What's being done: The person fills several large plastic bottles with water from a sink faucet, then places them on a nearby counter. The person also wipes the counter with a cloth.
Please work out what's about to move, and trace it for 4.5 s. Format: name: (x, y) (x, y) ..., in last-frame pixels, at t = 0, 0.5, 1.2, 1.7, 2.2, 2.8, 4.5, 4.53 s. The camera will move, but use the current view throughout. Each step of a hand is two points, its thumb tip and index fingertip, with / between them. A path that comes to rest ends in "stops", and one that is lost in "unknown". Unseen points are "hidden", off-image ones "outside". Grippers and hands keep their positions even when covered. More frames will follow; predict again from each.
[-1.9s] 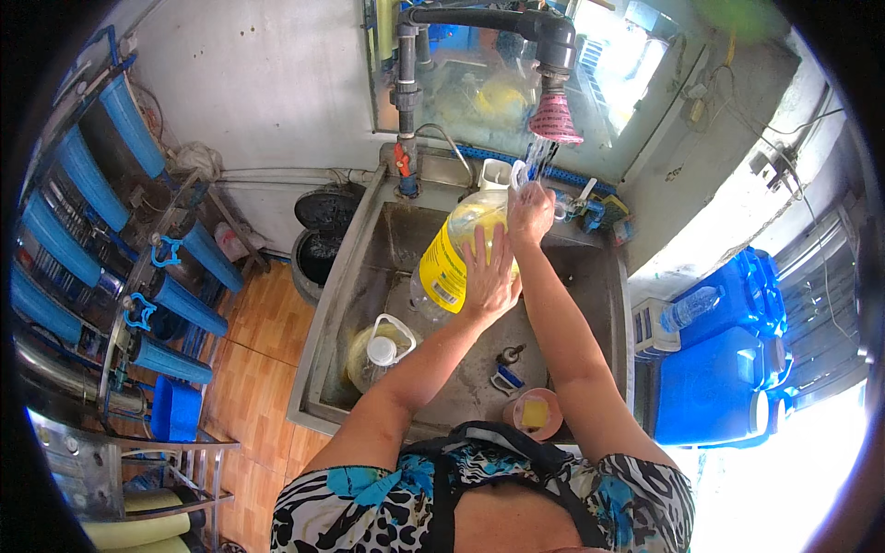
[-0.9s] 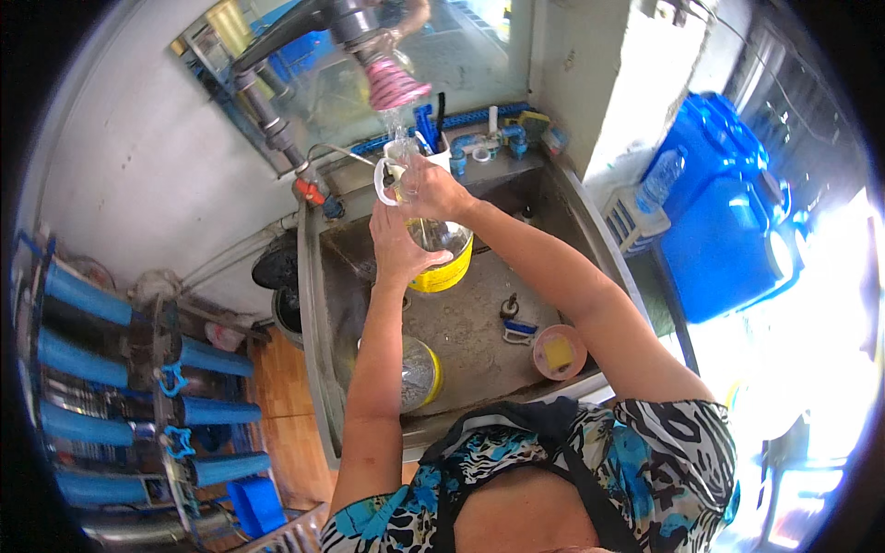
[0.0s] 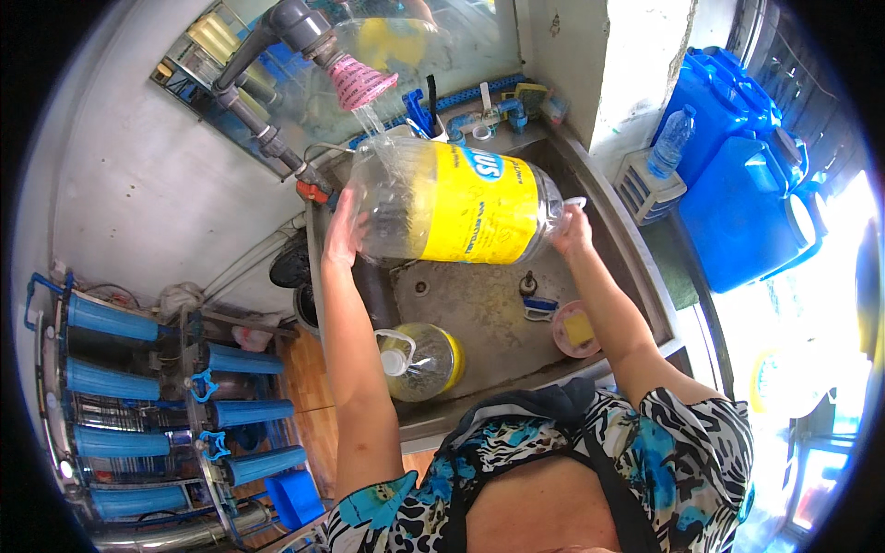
large clear bottle with yellow label: (456, 205) (471, 202) (463, 212) (445, 200) (463, 197) (465, 202) (448, 255) (445, 256)
left hand: (348, 189)/(353, 190) (426, 152)/(404, 143) (417, 134)/(398, 131) (378, 216)/(399, 195) (342, 214)/(368, 195) (440, 176)/(416, 129) (373, 191)/(379, 202) (373, 191)/(378, 203)
right hand: (565, 204)/(558, 203) (530, 239)/(516, 235) (513, 245)/(499, 242) (521, 221)/(510, 216) (557, 220)/(546, 218) (522, 238)/(501, 238) (407, 226)/(402, 217) (412, 229)/(404, 219)

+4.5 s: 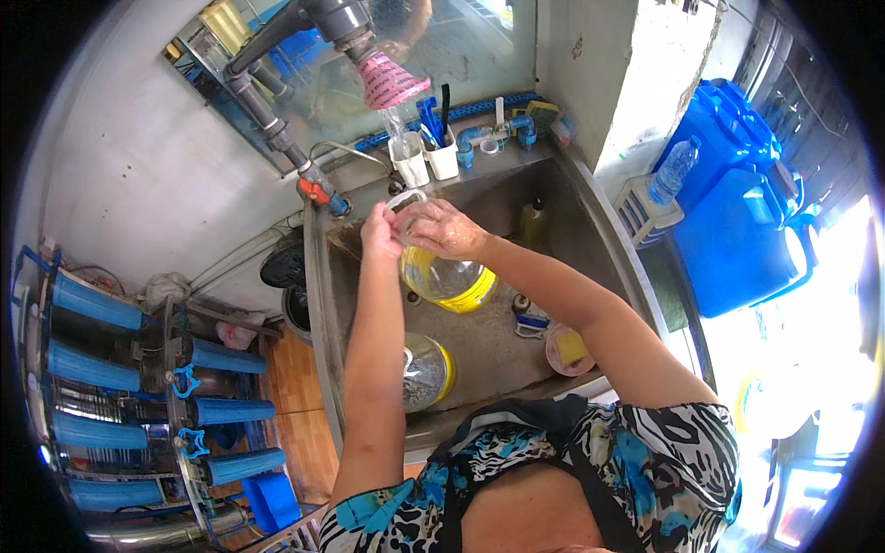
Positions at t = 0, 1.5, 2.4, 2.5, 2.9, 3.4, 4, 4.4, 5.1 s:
large clear bottle with yellow label: (447, 268) (445, 270) (450, 273) (444, 272) (444, 270) (430, 217) (450, 225) (441, 225) (450, 213)
left hand: (377, 197)/(381, 209) (482, 284)/(433, 255) (466, 287)/(424, 242) (468, 279)/(420, 242) (435, 265)/(402, 268) (410, 297)/(448, 279) (426, 294)/(452, 281) (413, 292)/(439, 275) (361, 268)/(397, 231)
right hand: (416, 238)/(410, 228) (447, 265)/(442, 253) (436, 257)/(441, 244) (437, 256)/(437, 240) (429, 250)/(434, 237) (395, 142)/(416, 110) (387, 137)/(410, 133) (399, 130)/(414, 127) (571, 160)/(578, 165)

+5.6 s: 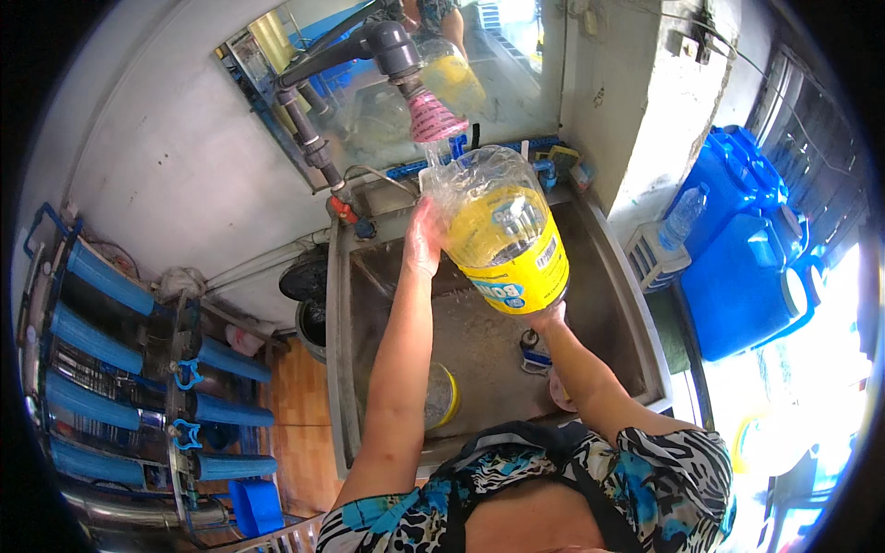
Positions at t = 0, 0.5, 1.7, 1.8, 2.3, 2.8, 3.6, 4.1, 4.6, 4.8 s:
large clear bottle with yellow label: (501, 232) (443, 254) (575, 263) (562, 266) (480, 275) (633, 270) (734, 381) (734, 381) (741, 380) (745, 386)
left hand: (418, 201)/(431, 193) (339, 238)/(369, 216) (352, 210)/(334, 223) (373, 203)/(356, 214) (386, 198)/(423, 182) (494, 255)/(515, 260) (494, 287)/(489, 281) (439, 285)/(438, 279) (377, 289)/(369, 284) (375, 283)/(364, 278)
right hand: (553, 281)/(535, 265) (529, 282)/(514, 270) (553, 293)/(537, 286) (553, 294)/(537, 287) (541, 319)/(526, 313) (784, 276)/(784, 265) (778, 357)/(807, 364) (770, 349)/(797, 364) (738, 394)/(746, 422) (732, 411)/(722, 412)

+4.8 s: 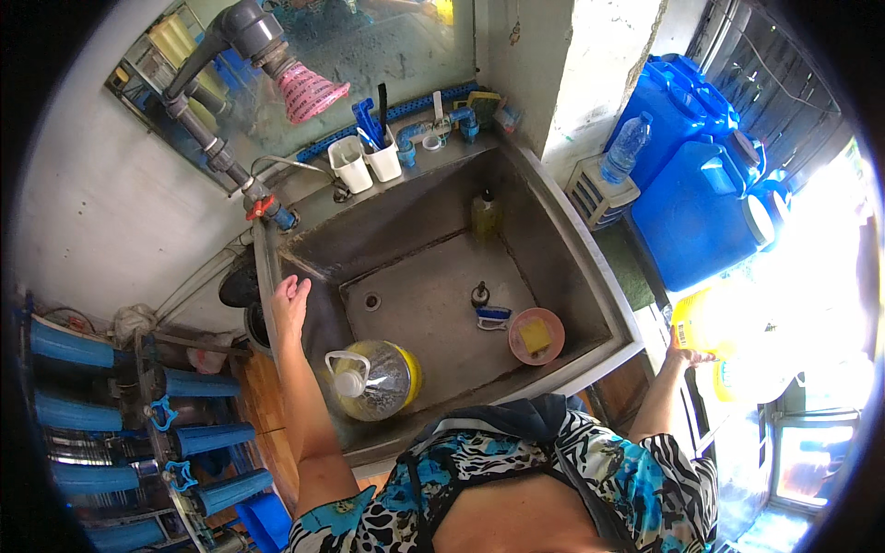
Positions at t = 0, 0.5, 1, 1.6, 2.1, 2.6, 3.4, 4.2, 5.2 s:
large clear bottle with yellow label: (719, 315) (732, 313) (741, 311) (732, 309) stops
large clear bottle with yellow label: (375, 380) (375, 380) (383, 376) (421, 284) (409, 299) (405, 294) (394, 288) stops
white bottle cap: (350, 383) (350, 383) (365, 378) hidden hidden hidden hidden (363, 201) (347, 204)
left hand: (306, 281)/(294, 277) (371, 358)/(364, 312) (354, 353)/(341, 360) (390, 262)/(390, 273) (283, 221)/(274, 205) (430, 290)/(377, 255) (404, 289)/(367, 247) (421, 274)/(377, 247) (413, 244)/(356, 227)
right hand: (710, 341)/(698, 342) (732, 348)/(722, 328) (705, 285)/(715, 292) (417, 304)/(391, 284) (384, 284)/(398, 264) (380, 262)/(389, 256) (382, 269)/(364, 262) (358, 192)/(354, 188) (355, 187)/(343, 191)

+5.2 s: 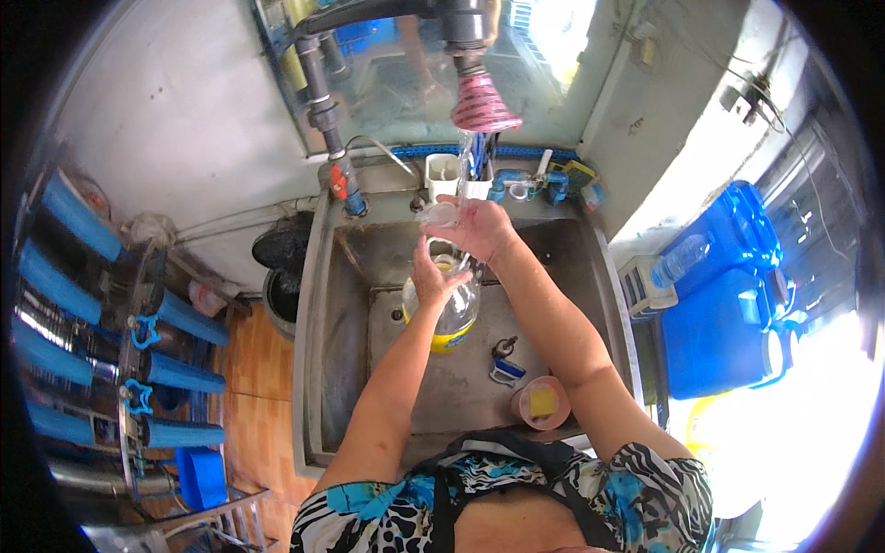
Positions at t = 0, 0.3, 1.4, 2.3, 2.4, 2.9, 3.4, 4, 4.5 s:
large clear bottle with yellow label: (442, 304) (442, 303) (454, 306) (444, 261) (448, 281) (449, 274) (453, 271) (444, 278) (445, 285)
white bottle cap: (440, 214) (433, 211) (534, 201) stops
left hand: (470, 273)/(425, 236) (462, 257)/(452, 225) (444, 242)/(442, 247) (398, 323)/(428, 311) (398, 328)/(430, 315) (398, 334)/(429, 324) stops
right hand: (451, 202)/(436, 201) (441, 199)/(432, 204) (447, 299)/(455, 275) (422, 171)/(435, 176) (412, 172)/(419, 184) (435, 165)/(436, 165) (450, 153)/(457, 146) (436, 163)/(445, 165) (423, 166)/(425, 172)

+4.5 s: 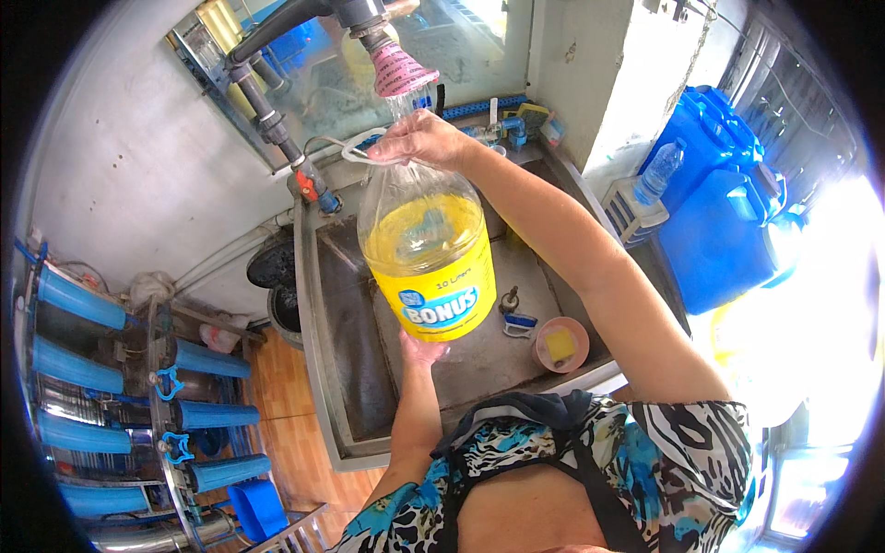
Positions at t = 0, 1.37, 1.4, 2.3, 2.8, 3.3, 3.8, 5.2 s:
large clear bottle with yellow label: (427, 252) (424, 253) (424, 255) (429, 234) (426, 258) (445, 257) (430, 238) (473, 214)
left hand: (400, 313)/(426, 297) (403, 303)/(426, 291) (407, 302)/(431, 294) (393, 306)/(422, 292) (395, 309)/(422, 295) (416, 285)/(438, 285) (474, 228)/(455, 200) (455, 203)/(416, 147)
right hand: (370, 144)/(376, 150) (374, 184)/(385, 179) (373, 181)/(380, 178) (386, 144)/(406, 149) (377, 166)/(383, 168) (420, 167)/(433, 171) (500, 160)/(505, 173) (553, 248)/(530, 236)

